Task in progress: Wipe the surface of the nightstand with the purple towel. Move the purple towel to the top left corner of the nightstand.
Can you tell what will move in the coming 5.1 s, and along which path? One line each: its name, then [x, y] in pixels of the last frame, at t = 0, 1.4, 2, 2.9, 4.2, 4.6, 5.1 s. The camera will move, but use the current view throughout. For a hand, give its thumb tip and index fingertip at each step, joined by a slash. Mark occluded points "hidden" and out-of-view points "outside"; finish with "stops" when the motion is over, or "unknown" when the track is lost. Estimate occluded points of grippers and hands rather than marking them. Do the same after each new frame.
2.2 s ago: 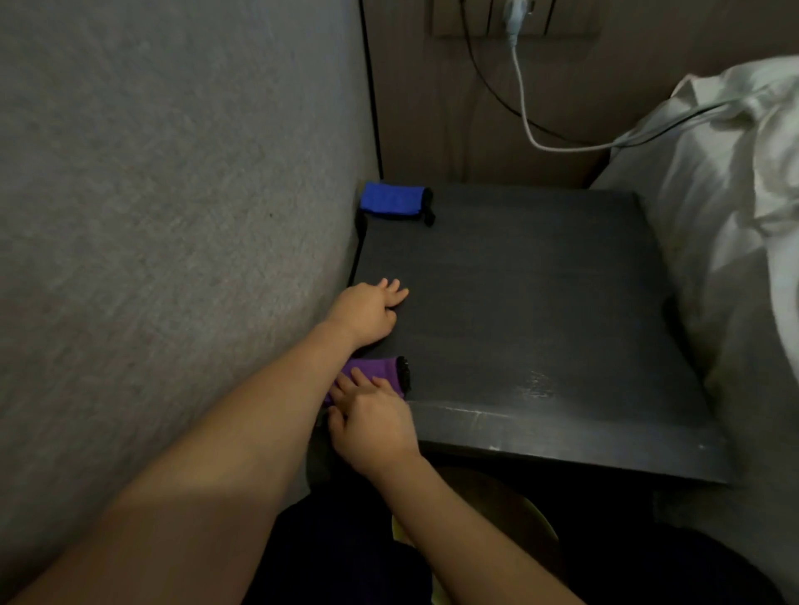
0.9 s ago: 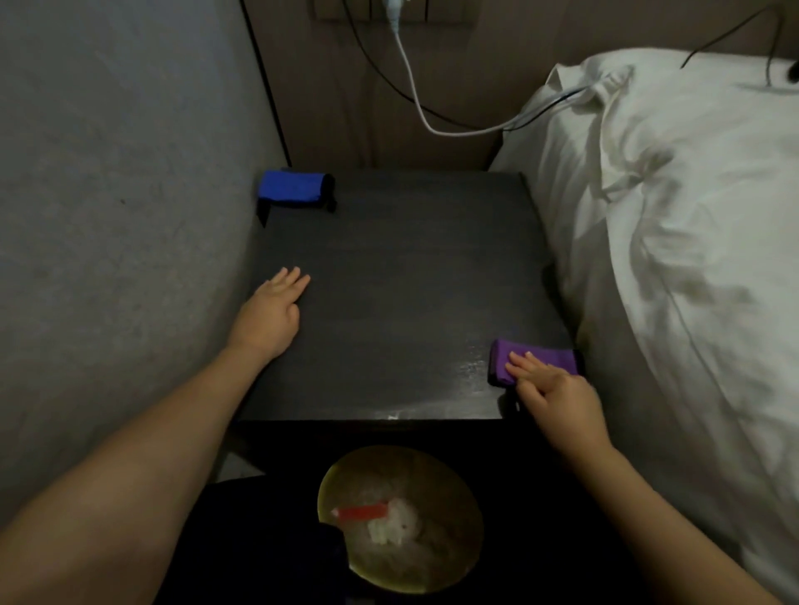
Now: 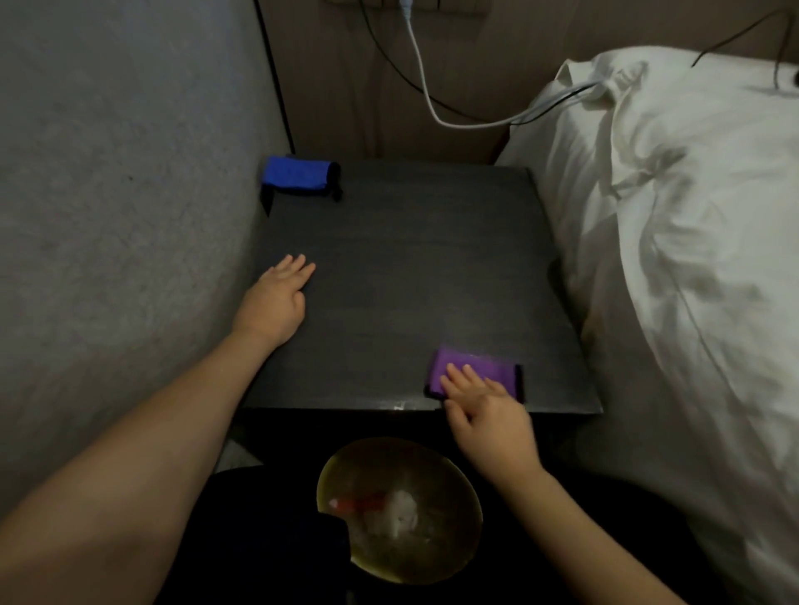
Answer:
purple towel: [476, 377] [564, 394] [578, 365] [530, 371] [385, 194] [343, 159] [318, 156]
left hand: [293, 287]/[308, 255] [294, 287]/[309, 254] [294, 288]/[310, 256] [294, 287]/[310, 254] [321, 194]/[308, 165] [316, 199]/[317, 179] [314, 200]/[323, 176]
right hand: [449, 403]/[442, 384] [538, 408]/[528, 393] [559, 379]/[549, 359] [502, 394]/[493, 368] [364, 198]/[359, 183] [318, 156]/[319, 155] [291, 164]/[290, 161]

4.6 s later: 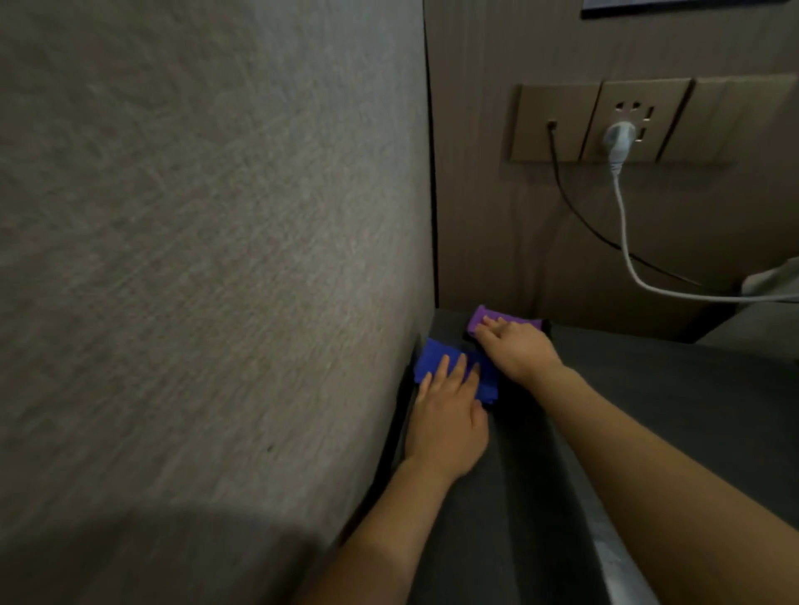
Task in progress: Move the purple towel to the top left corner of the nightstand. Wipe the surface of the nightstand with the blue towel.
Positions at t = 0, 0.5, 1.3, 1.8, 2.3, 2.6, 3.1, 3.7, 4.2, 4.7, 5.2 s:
purple towel: [507, 327] [475, 320] stops
blue towel: [456, 372] [453, 368] [590, 383] [585, 350] [644, 358] [789, 388] [766, 406] [491, 375] [465, 390] [693, 434] outside
left hand: [479, 399]/[475, 356] [474, 396]/[484, 356] [485, 392]/[480, 347] [486, 381]/[479, 340] [487, 385]/[481, 344] [482, 393]/[484, 357] [476, 398]/[479, 365] [461, 444]/[471, 401] [465, 463]/[470, 467] [457, 464]/[470, 428] [466, 501]/[468, 444]
right hand: [479, 328]/[476, 319] [444, 333]/[440, 322] [600, 394]/[577, 351] [557, 356]/[559, 325] [606, 368]/[604, 335] [745, 395]/[738, 361] [709, 411]/[716, 375] [463, 386]/[461, 350] [446, 394]/[435, 373] [658, 431]/[638, 403] outside

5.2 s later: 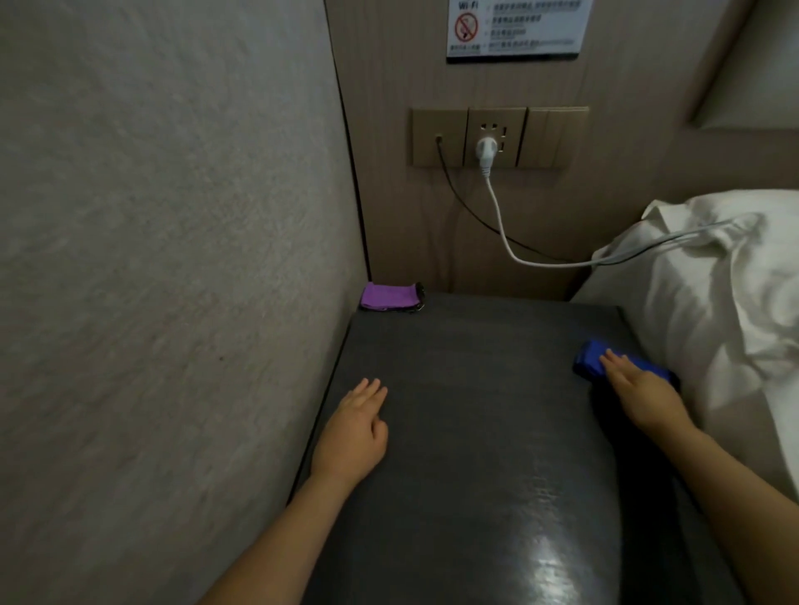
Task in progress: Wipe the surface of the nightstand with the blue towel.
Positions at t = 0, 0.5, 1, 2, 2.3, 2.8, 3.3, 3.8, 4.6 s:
blue towel: [625, 369] [518, 369] [394, 355] [549, 380] [628, 389] [604, 408] [456, 385] [369, 381] [456, 400]
left hand: [377, 414]/[382, 380] [374, 417]/[380, 381] [376, 424]/[384, 386] [373, 424]/[383, 394] [375, 427]/[384, 391] [374, 448]/[381, 410] [375, 448]/[378, 410] [382, 449]/[382, 423] [375, 455]/[381, 420]
right hand: [604, 369]/[606, 360] [491, 372]/[493, 352] [371, 364]/[373, 346] [536, 388]/[523, 370] [611, 398]/[600, 381] [585, 415]/[576, 389] [435, 390]/[433, 369] [353, 389]/[347, 371] [443, 415]/[431, 388]

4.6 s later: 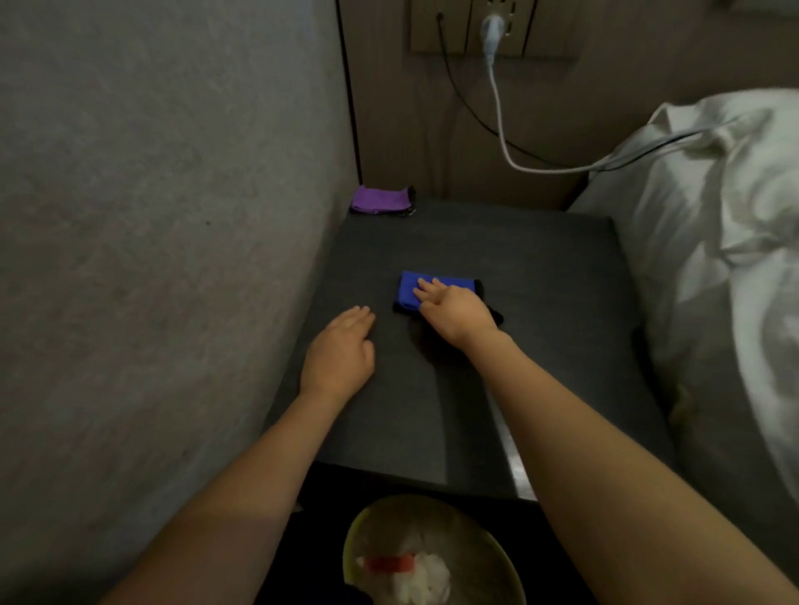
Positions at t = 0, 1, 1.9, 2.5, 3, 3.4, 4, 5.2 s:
blue towel: [438, 294] [596, 331] [339, 297] [413, 314] [595, 331] [611, 360] [447, 339] [434, 350]
left hand: [359, 339]/[366, 311] [354, 354]/[360, 322] [361, 365]/[359, 345] [353, 372]/[361, 335] [352, 369]/[359, 333] [351, 375]/[358, 337] [347, 383]/[351, 345] [348, 405]/[362, 390]
right hand: [425, 307]/[415, 285] [576, 337]/[568, 317] [314, 310]/[316, 285] [402, 323]/[385, 300] [586, 348]/[569, 324] [591, 377]/[585, 344] [428, 353]/[422, 323] [420, 362]/[408, 340]

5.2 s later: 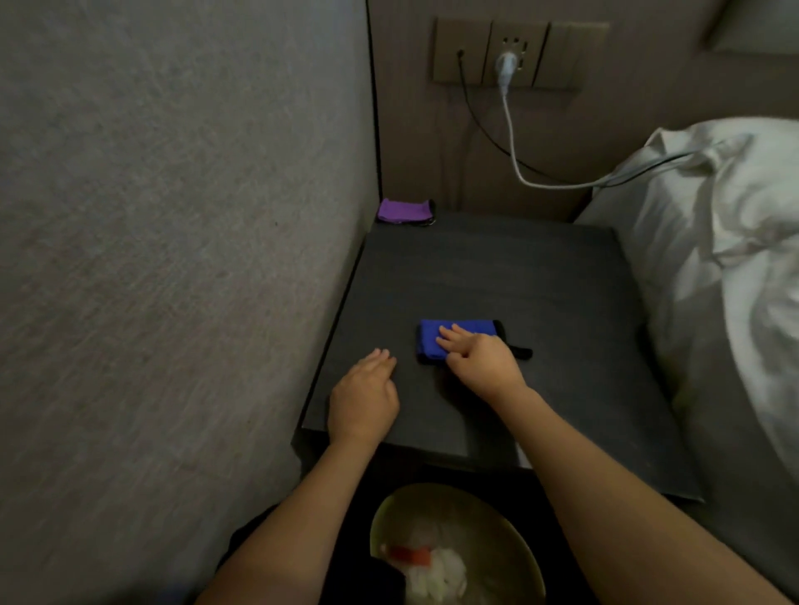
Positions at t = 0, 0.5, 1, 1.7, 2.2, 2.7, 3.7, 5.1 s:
blue towel: [459, 341] [594, 361] [624, 387] [379, 339] [365, 376] [535, 372] [636, 407] [472, 435]
left hand: [384, 388]/[394, 377] [380, 373]/[387, 351] [377, 372]/[386, 351] [337, 306]/[345, 305] [357, 327]/[359, 318] [379, 357]/[363, 326] [371, 364]/[367, 337] [379, 367]/[372, 338]
right hand: [447, 351]/[435, 333] [584, 374]/[569, 358] [601, 390]/[593, 369] [355, 349]/[356, 327] [352, 393]/[341, 377] [521, 385]/[505, 361] [613, 411]/[605, 387] [455, 455]/[437, 418]

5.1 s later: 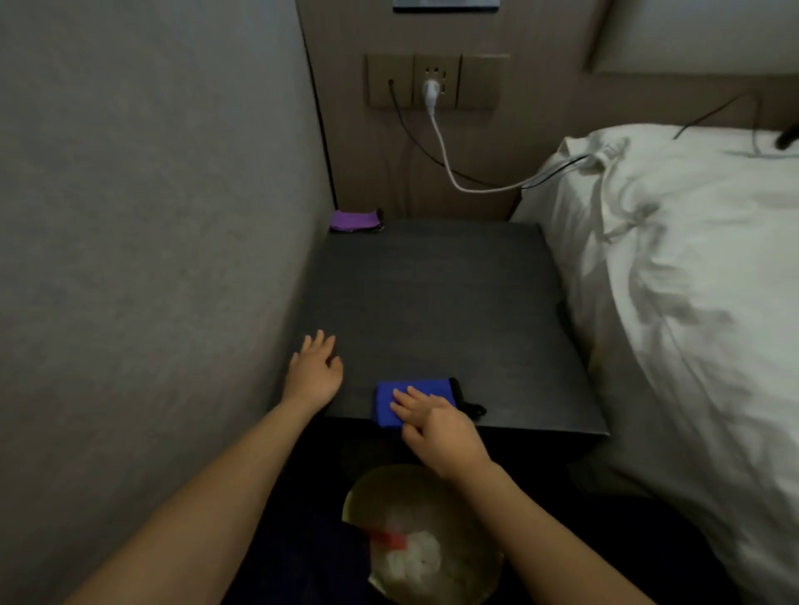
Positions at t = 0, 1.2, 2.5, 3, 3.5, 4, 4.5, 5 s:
blue towel: [416, 402] [568, 379] [358, 409] [492, 416] [570, 417] [529, 369] [385, 320] [319, 402]
left hand: [335, 355]/[328, 331] [342, 358]/[327, 329] [339, 360]/[327, 330] [341, 361]/[328, 330] [341, 358]/[327, 328] [340, 359]/[324, 328] [297, 326]/[304, 320] [319, 333]/[312, 322]
right hand: [401, 419]/[387, 391] [554, 394]/[543, 367] [344, 431]/[340, 428] [489, 460]/[467, 431] [544, 420]/[534, 416] [533, 385]/[526, 365] [376, 328]/[364, 302] [324, 423]/[293, 402]

